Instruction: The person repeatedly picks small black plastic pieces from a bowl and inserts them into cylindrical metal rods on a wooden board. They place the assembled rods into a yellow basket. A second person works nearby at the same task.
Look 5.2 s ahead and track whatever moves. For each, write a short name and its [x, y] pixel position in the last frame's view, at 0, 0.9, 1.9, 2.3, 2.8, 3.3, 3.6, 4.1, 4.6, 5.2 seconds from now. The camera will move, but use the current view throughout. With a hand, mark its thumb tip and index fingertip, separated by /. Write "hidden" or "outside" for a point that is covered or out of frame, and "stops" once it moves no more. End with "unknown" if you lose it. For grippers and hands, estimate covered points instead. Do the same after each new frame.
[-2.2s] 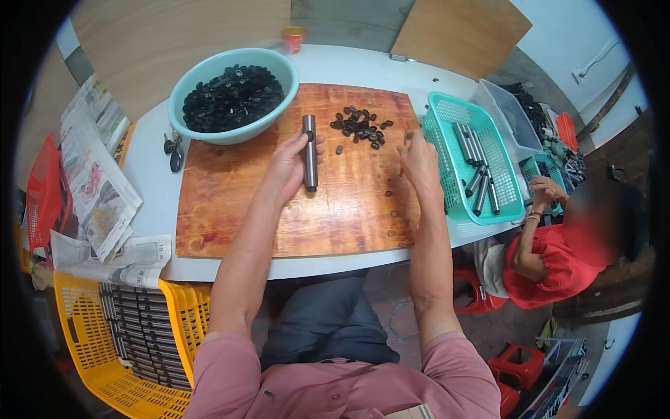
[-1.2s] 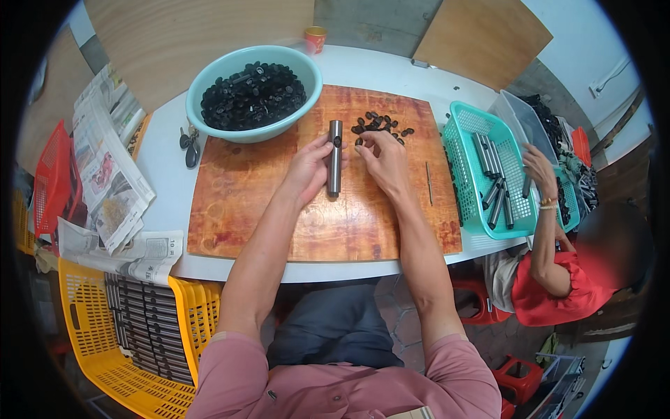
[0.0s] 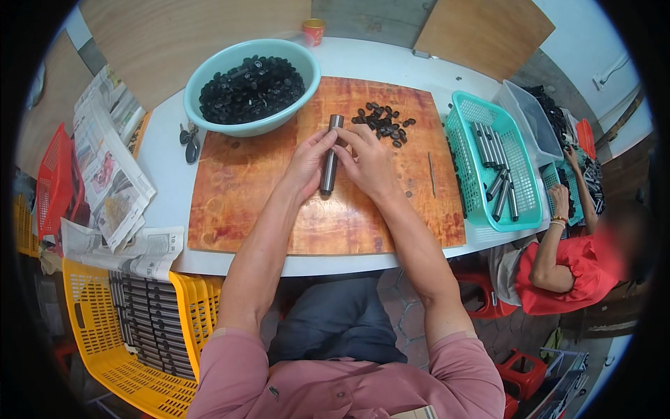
cylindrical metal rod: [331, 155] [334, 169] [338, 152] [326, 157] [331, 162] [332, 167] [330, 166] [334, 172] [339, 148] [97, 318]
left hand: [333, 131]/[343, 128] [345, 141]/[353, 153] [348, 153]/[345, 154] [329, 168]/[333, 152] [329, 173]/[332, 155] [334, 175]/[334, 161] [335, 174]/[336, 160] [339, 178]/[336, 166] [340, 153]/[331, 142] [105, 324]/[99, 316]
right hand: [339, 145]/[341, 129] [351, 136]/[350, 121] [352, 134]/[349, 130] [344, 148]/[339, 138] [348, 159]/[341, 146] [348, 160]/[342, 151] [329, 133]/[333, 136] [336, 136]/[344, 135] [371, 107]/[365, 113] [360, 109]/[366, 116]

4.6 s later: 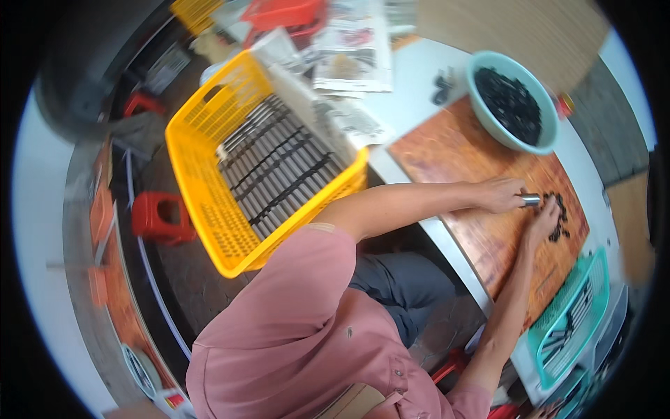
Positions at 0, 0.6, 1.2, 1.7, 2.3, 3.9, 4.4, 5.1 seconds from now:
cylindrical metal rod: [522, 200] [224, 111] [230, 130] [233, 133] hidden hidden hidden hidden
newspaper sheet with blue graphic: [319, 100] [319, 100] [319, 100] [319, 100] [319, 100] [316, 107] [320, 105] [280, 130]
left hand: [522, 204]/[521, 191] [226, 119]/[227, 111] [226, 134]/[228, 128] [230, 136]/[228, 134] [246, 135]/[235, 130] [317, 74]/[314, 64] [310, 85]/[319, 78] [230, 109]/[231, 107]
right hand: [554, 197]/[546, 196] [547, 190]/[544, 199] [555, 206]/[551, 215] [554, 210]/[552, 216] [554, 211]/[552, 217] [534, 196]/[533, 200] stops

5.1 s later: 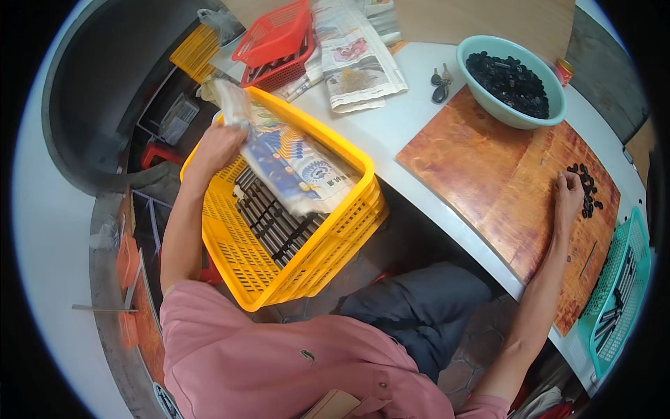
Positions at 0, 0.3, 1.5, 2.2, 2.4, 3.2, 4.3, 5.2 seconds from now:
newspaper sheet with blue graphic: [288, 155] [280, 188] [297, 205] [295, 202] [297, 187] stops
smartphone: hidden hidden hidden hidden hidden hidden [342, 104] [326, 95]
left hand: [239, 144]/[239, 142] [238, 214]/[239, 213] [259, 191]/[242, 187] [260, 193]/[246, 187] [289, 181]/[277, 165] [310, 189]/[306, 172] [354, 92]/[334, 78] [336, 98]/[319, 85]
right hand: [562, 173]/[561, 177] [561, 171]/[561, 177] [572, 177]/[571, 182] [576, 180]/[577, 185] [576, 178]/[576, 183] [565, 179]/[565, 184] [553, 171]/[555, 174] [554, 171]/[555, 175]

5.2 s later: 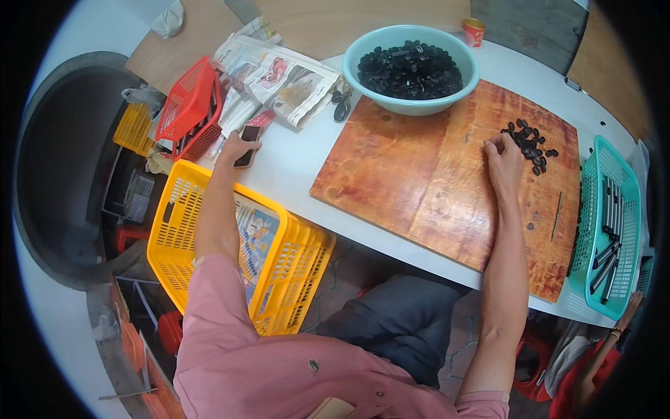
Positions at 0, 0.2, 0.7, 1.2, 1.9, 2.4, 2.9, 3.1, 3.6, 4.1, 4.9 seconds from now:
folded stack of newspapers: [281, 78] [281, 78] [281, 78] [281, 78] [281, 78] [280, 77] [266, 85] stops
smartphone: [247, 146] [246, 145] [237, 140] [237, 132] [249, 140] [243, 145] [243, 145] [244, 145] [239, 145] [243, 139] [247, 145]
left hand: [257, 146]/[240, 136] [254, 152]/[236, 137] [247, 152]/[223, 137] [247, 146]/[223, 129] [253, 148]/[237, 136] [282, 106]/[279, 115] [243, 129]/[245, 125] [249, 141]/[239, 132] [247, 136]/[239, 131] [250, 136]/[240, 132] [260, 139]/[245, 131]

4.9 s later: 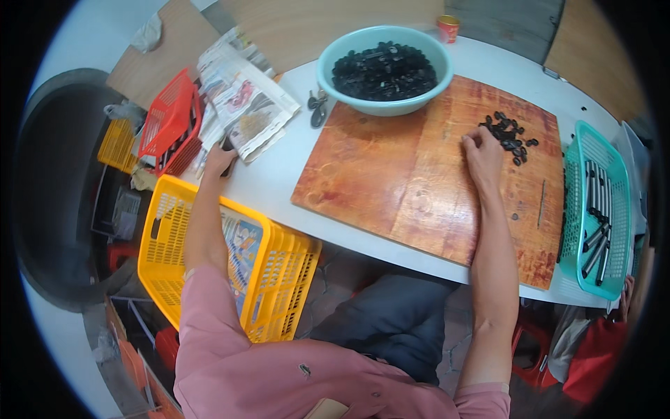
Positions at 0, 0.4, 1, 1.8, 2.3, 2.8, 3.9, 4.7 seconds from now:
folded stack of newspapers: [246, 100] [246, 100] [237, 112] stops
smartphone: [227, 157] [220, 168] stops
left hand: [239, 150]/[225, 143] [230, 139]/[216, 124] [228, 144]/[222, 137] [390, 173]/[390, 150] [389, 173]/[387, 155] stops
right hand: [467, 136]/[471, 137] [464, 137]/[468, 139] [461, 136]/[465, 137] [471, 139]/[472, 129] [468, 140]/[469, 137] [455, 149]/[456, 148] [419, 82]/[415, 82] [417, 72]/[407, 68]

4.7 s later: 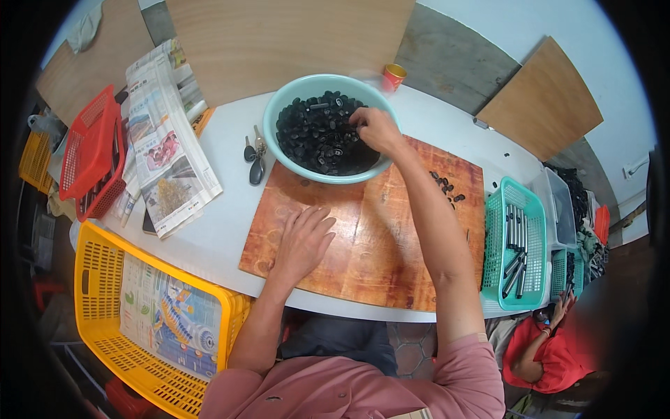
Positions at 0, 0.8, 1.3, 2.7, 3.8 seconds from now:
small black plastic part: hidden hidden hidden [361, 126] [519, 185]
right hand: [362, 130]/[351, 123] [362, 122]/[358, 113] [366, 118]/[363, 105] [360, 124]/[359, 118] [524, 171]/[521, 169]

